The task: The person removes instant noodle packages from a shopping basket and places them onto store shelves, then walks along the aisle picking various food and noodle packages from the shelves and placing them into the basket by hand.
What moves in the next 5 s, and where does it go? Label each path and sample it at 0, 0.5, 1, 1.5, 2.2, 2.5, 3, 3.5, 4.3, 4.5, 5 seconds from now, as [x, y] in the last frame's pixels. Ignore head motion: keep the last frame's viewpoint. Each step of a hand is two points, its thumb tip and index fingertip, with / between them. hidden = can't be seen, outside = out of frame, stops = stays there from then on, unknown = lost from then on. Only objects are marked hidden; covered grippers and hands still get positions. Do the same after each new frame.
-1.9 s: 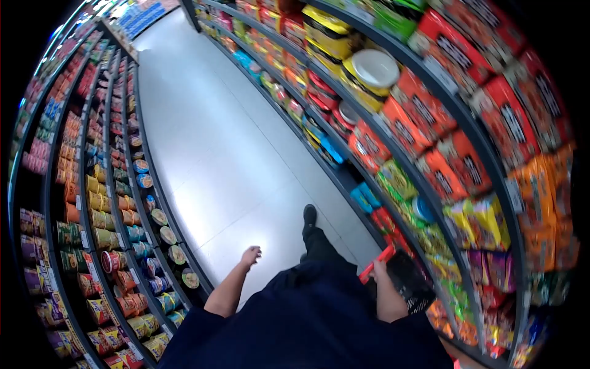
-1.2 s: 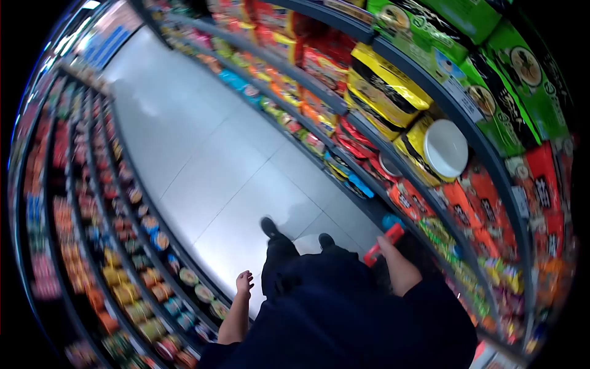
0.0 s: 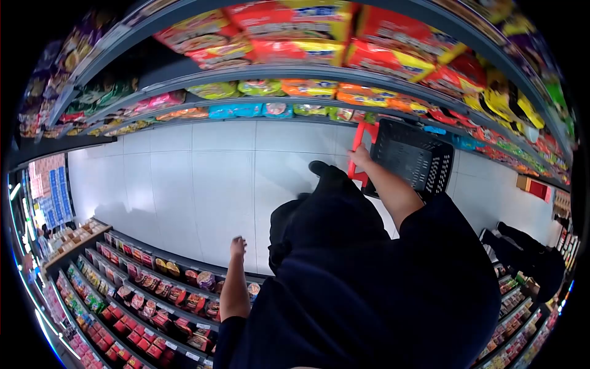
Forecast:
black shopping basket with red handle: [408, 161] [361, 169] [235, 166] [158, 162] [113, 168] [104, 160] [87, 166] [94, 173] [86, 178] [87, 178] [86, 173]
left hand: [242, 236]/[243, 234] [193, 237]/[196, 233] [144, 217]/[148, 216] [120, 215]/[122, 213] [96, 195]/[98, 194] [85, 183]/[87, 182] [81, 164]/[84, 164] [81, 163]/[83, 163] [83, 165]/[85, 164] [79, 172]/[82, 171] [79, 177]/[82, 174]
right hand: [348, 152]/[357, 146] [318, 184]/[331, 183] [198, 167]/[207, 160] [142, 169]/[148, 161] [106, 157]/[109, 156] [100, 155]/[102, 152] [86, 175]/[87, 174] [91, 201]/[93, 201] [84, 190]/[85, 188] [85, 194]/[87, 192] [82, 183]/[84, 181]

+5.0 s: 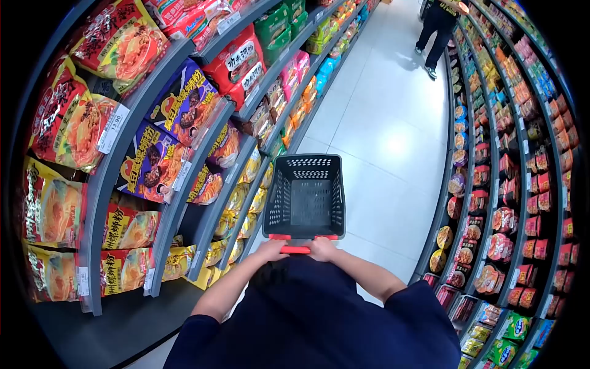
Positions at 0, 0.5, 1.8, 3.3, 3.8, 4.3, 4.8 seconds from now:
black shopping basket with red handle: [306, 198] [304, 181] [271, 193] [214, 201] [269, 174] [285, 156] [286, 171]
yellow noodle packet: [179, 262] [179, 262] [179, 262] [210, 239] [283, 151] [284, 182] [287, 191]
left hand: [288, 256]/[287, 246] [270, 223]/[270, 215] [226, 243]/[222, 236] [203, 257]/[202, 240] [272, 202]/[266, 205] [272, 209]/[268, 213] [266, 228]/[264, 229]
right hand: [307, 253]/[305, 248] [293, 229]/[287, 224] [270, 223]/[269, 214] [241, 231]/[239, 221] [300, 155]/[307, 154] [296, 183]/[299, 182] [297, 198]/[297, 198]

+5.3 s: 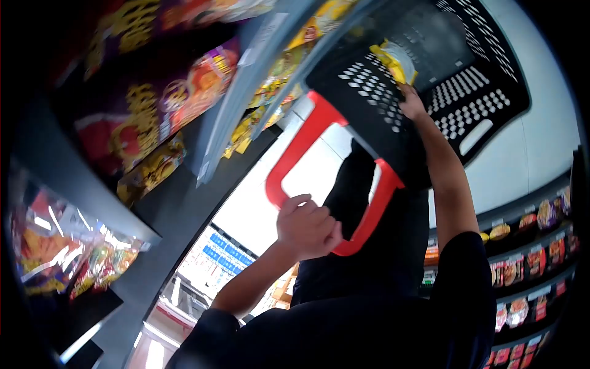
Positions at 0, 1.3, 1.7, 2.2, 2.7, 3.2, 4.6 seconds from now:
black shopping basket with red handle: [410, 88] [422, 218] [422, 218] [411, 168] [406, 103] [355, 142] [228, 328]
yellow noodle packet: [394, 63] [385, 90] stops
purple and pink noodle packet: [157, 109] [257, 209] [408, 158] [455, 45] [416, 54] [398, 74] [398, 74]
left hand: [332, 221]/[326, 228] [190, 217]/[164, 209] [282, 277]/[238, 277] [359, 248]/[354, 240] [341, 244]/[343, 226] [331, 230]/[330, 226] [202, 284]/[188, 285]
right hand: [404, 102]/[401, 84] [287, 263]/[258, 230] [446, 203]/[438, 189] [463, 51]/[467, 54] [425, 85]/[424, 67] [421, 108]/[402, 82] [121, 320]/[113, 306]

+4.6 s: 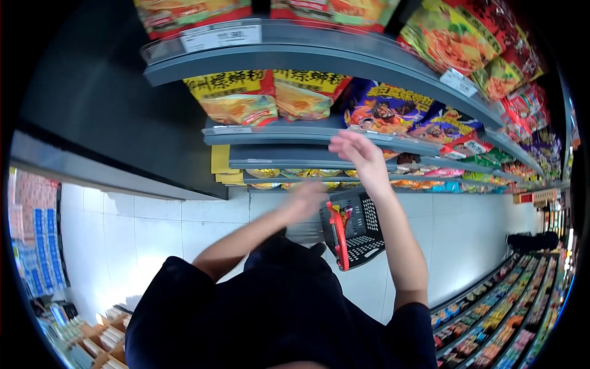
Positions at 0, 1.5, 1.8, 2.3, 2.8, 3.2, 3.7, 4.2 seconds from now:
black shopping basket with red handle: [355, 229] [372, 224] [373, 221] [365, 223] [362, 224] [367, 221] [375, 224] [372, 224]
red-edged yellow noodle packet: [309, 92] [398, 235] [370, 218] [349, 212] [355, 209] [363, 209] stops
left hand: [313, 206]/[323, 196] [361, 247]/[362, 242] [356, 245]/[351, 245] [360, 241]/[355, 242] [367, 239]/[360, 242] [366, 238]/[368, 238] [378, 219]/[378, 223] [371, 107]/[356, 96]
right hand: [346, 143]/[341, 132] [402, 249]/[401, 248] [373, 232]/[377, 228] [355, 233]/[351, 226] [354, 220]/[347, 219] [358, 230]/[353, 230] [427, 153]/[429, 147] [383, 161]/[390, 147]

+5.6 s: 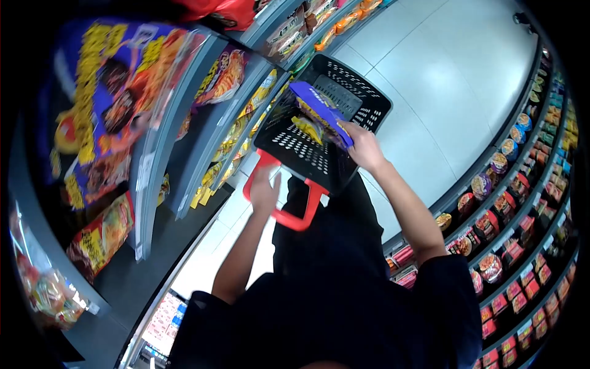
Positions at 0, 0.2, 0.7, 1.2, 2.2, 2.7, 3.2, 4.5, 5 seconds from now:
black shopping basket with red handle: [323, 125] [321, 119] [316, 120] [312, 123] [321, 137] [321, 137] [321, 137] [314, 129] [315, 126]
blue-violet noodle packet: [322, 114] [330, 96] [331, 90] [339, 80] stops
gold and red Liuzhou noodle pouch: hidden hidden hidden hidden [42, 289] [110, 325] [244, 219] [337, 136] [338, 121]
left hand: [277, 174]/[275, 167] [281, 175]/[283, 174] [280, 172]/[281, 178] [276, 184]/[275, 184] [65, 332]/[58, 317] [113, 365]/outside [195, 264]/[185, 260] [275, 185]/[274, 188] [275, 187]/[274, 190]
right hand: [348, 140]/[340, 123] [348, 111]/[342, 99] [346, 107]/[346, 93] [325, 161]/[323, 157] [68, 328]/[59, 333] [114, 363]/outside [284, 281]/[267, 282] [346, 132]/[341, 134] [341, 148]/[335, 147]

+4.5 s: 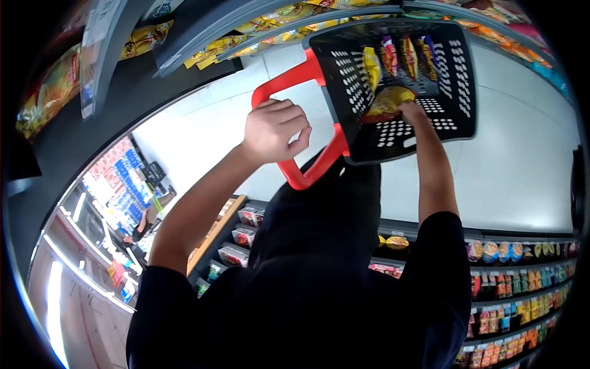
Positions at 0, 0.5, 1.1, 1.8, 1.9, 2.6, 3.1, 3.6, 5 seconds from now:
black shopping basket with red handle: [392, 90] [397, 90] [418, 98] [420, 98] [427, 103] [421, 130] [446, 96] [444, 89] [471, 92]
gold and red Liuzhou noodle pouch: [389, 103] [400, 90] stops
red and yellow noodle pouch with black lettering: hidden hidden hidden hidden hidden hidden [448, 131] [441, 108] [495, 106]
left hand: [303, 126]/[299, 129] [301, 130]/[298, 133] [320, 127]/[312, 121] [338, 116]/[332, 110] [354, 118]/[344, 110] [367, 115]/[344, 107] [376, 106]/[359, 113] [367, 105]/[360, 110] [490, 131]/[488, 134]
right hand: [407, 115]/[400, 111] [391, 125]/[385, 117] unknown

